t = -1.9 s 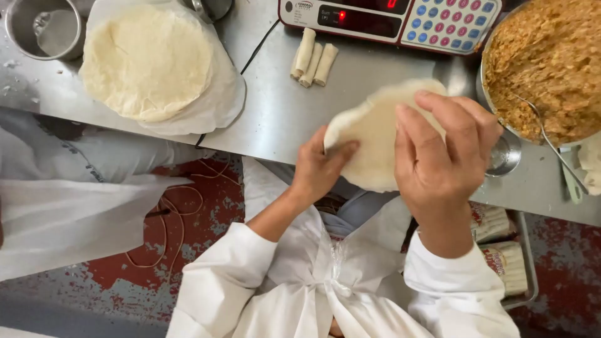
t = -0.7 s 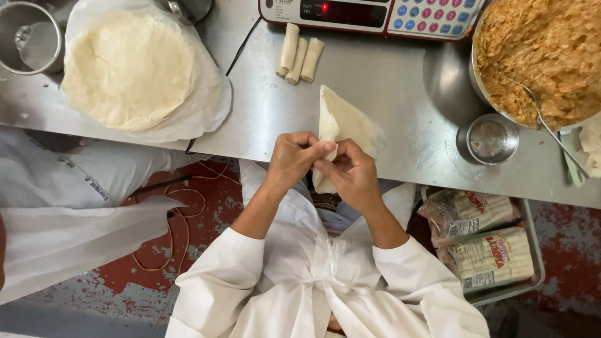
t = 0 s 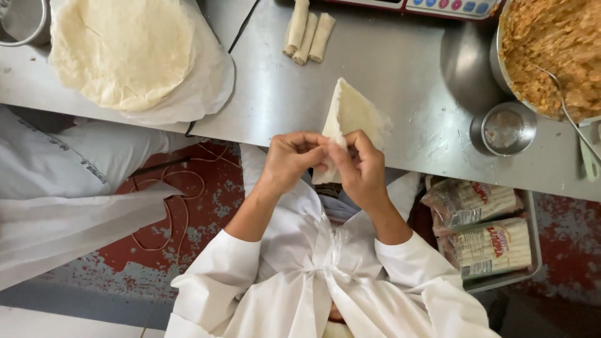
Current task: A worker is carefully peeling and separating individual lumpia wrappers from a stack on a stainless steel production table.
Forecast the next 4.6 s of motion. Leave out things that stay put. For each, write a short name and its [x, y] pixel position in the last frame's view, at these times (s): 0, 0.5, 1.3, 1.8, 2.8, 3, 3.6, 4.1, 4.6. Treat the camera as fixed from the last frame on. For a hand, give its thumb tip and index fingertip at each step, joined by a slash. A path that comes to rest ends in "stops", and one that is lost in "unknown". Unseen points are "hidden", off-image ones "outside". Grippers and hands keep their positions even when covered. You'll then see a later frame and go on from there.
thin stack of lumpia wrappers: [352, 124] [346, 138] [356, 127] [348, 131] [368, 137] [350, 133] [367, 91] stops
thin pale lumpia wrapper: hidden hidden hidden hidden hidden [417, 146] [384, 87] [310, 122] [318, 132]
left hand: [332, 149]/[330, 142] [309, 134]/[305, 120] [328, 140]/[325, 137] [308, 124]/[310, 122] [335, 117]/[337, 115] [323, 107]/[321, 109] [280, 145]/[280, 134] [314, 148]/[310, 144] [299, 138]/[290, 122]
right hand: [334, 143]/[338, 150] [357, 139]/[352, 120] [348, 153]/[347, 134] [357, 147]/[350, 126] [410, 128]/[394, 123] [454, 133]/[451, 129] [353, 129]/[365, 110] [315, 149]/[315, 146] [336, 135]/[333, 122]

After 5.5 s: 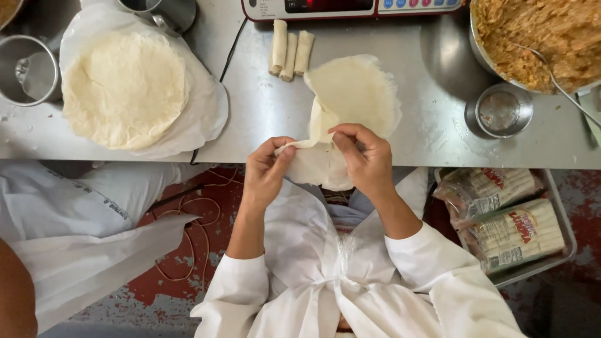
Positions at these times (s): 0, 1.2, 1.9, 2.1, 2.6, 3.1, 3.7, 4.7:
thin stack of lumpia wrappers: [359, 99] [359, 99] [343, 118] [339, 121] [333, 121] [333, 141] [352, 146] [355, 152]
thin pale lumpia wrapper: [319, 150] [328, 129] [233, 101] stops
left hand: [292, 148]/[296, 145] [348, 163]/[332, 144] [320, 165]/[313, 153] [316, 163]/[314, 156] [323, 164]/[319, 158] [319, 161]/[303, 137] [315, 127]/[316, 131] [361, 152]/[344, 116]
right hand: [336, 133]/[329, 129] [357, 140]/[338, 129] [321, 170]/[324, 170] [317, 179]/[323, 165] [319, 175]/[327, 160] [350, 161]/[347, 156] [396, 115]/[390, 110] [358, 139]/[361, 142]

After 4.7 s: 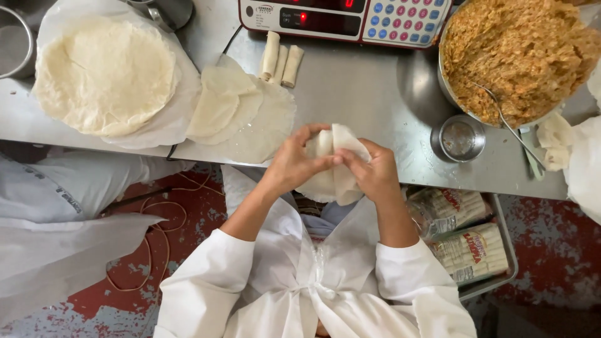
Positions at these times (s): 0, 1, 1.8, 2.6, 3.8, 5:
thin stack of lumpia wrappers: [333, 164] [248, 130] [106, 174] [327, 144] [309, 138] [312, 164]
thin pale lumpia wrapper: hidden [387, 145] [294, 120] [252, 86] stops
left hand: [341, 162]/[327, 127] [204, 117]/[210, 105] [190, 160]/[191, 162] [298, 161]/[296, 147] [291, 157]/[274, 135] [308, 154]/[301, 135]
right hand: [339, 150]/[342, 154] [414, 131]/[402, 123] [284, 115]/[288, 85] [335, 158]/[337, 147] [293, 152]/[290, 157] [309, 150]/[300, 147]

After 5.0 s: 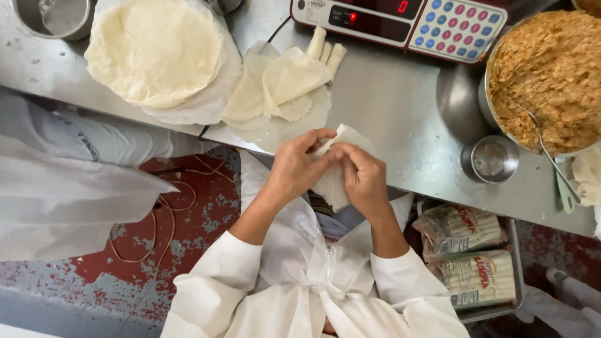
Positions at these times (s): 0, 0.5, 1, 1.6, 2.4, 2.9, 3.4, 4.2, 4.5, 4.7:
thick stack of round lumpia wrappers: [156, 50] [156, 50] [156, 50] [156, 50] [156, 50] [157, 7] [352, 101] [373, 145] [377, 156] [365, 160]
thin stack of lumpia wrappers: [340, 164] [343, 155] [360, 157] [359, 153] [303, 86] stops
left hand: [337, 154]/[332, 134] [299, 121]/[304, 122] [291, 112]/[300, 116] [259, 109]/[273, 114] outside [173, 133]/[130, 90] [292, 98]/[296, 82] [391, 96]/[378, 123] [376, 113]/[368, 144] [372, 110]/[365, 137]
right hand: [339, 150]/[330, 146] [388, 138]/[388, 138] [427, 135]/[425, 131] [455, 144]/[455, 144] [178, 122]/[177, 90] [190, 46]/[185, 45] [381, 101]/[425, 73] [369, 144]/[373, 163] [412, 125]/[401, 150] [388, 142]/[380, 164]

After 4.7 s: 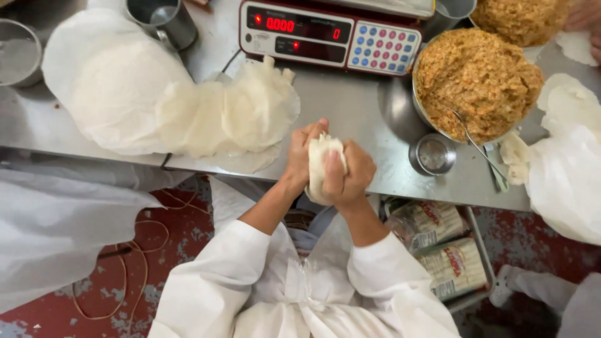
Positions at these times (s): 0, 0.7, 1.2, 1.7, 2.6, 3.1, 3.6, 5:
thick stack of round lumpia wrappers: [324, 167] [335, 147] [349, 157] [354, 142] [443, 172] [401, 169] [360, 160] [476, 187]
thin stack of lumpia wrappers: hidden hidden hidden hidden [364, 150] [354, 150] [339, 144] [339, 144]
left hand: [324, 122]/[321, 146] [312, 133]/[319, 130] [323, 167]/[331, 141] [335, 169]/[333, 147] [313, 164]/[318, 137] [327, 154]/[332, 109] [360, 125]/[354, 127] [351, 136]/[345, 103]
right hand: [338, 146]/[335, 168] [328, 135]/[354, 108] [343, 121]/[361, 126] [329, 147]/[337, 137] [483, 182]/[490, 164] [432, 183]/[415, 176] [418, 195]/[382, 171] [501, 192]/[507, 190]

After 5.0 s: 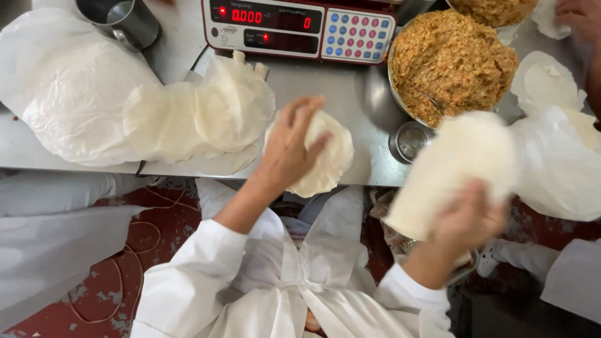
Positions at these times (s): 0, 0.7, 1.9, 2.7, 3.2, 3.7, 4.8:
thick stack of round lumpia wrappers: [455, 177] [326, 131] [513, 206] [306, 133] stops
left hand: [330, 133]/[322, 100] [313, 165]/[320, 154] [301, 140]/[294, 140] [280, 155]/[280, 148] [279, 163]/[270, 153] [272, 170]/[268, 161] [257, 163]/[258, 155]
right hand: [479, 181]/[485, 178] [319, 165]/[328, 147] [509, 199]/[521, 185] [288, 178]/[294, 154] [288, 168]/[283, 161] [280, 170]/[274, 167] [299, 163]/[293, 153]

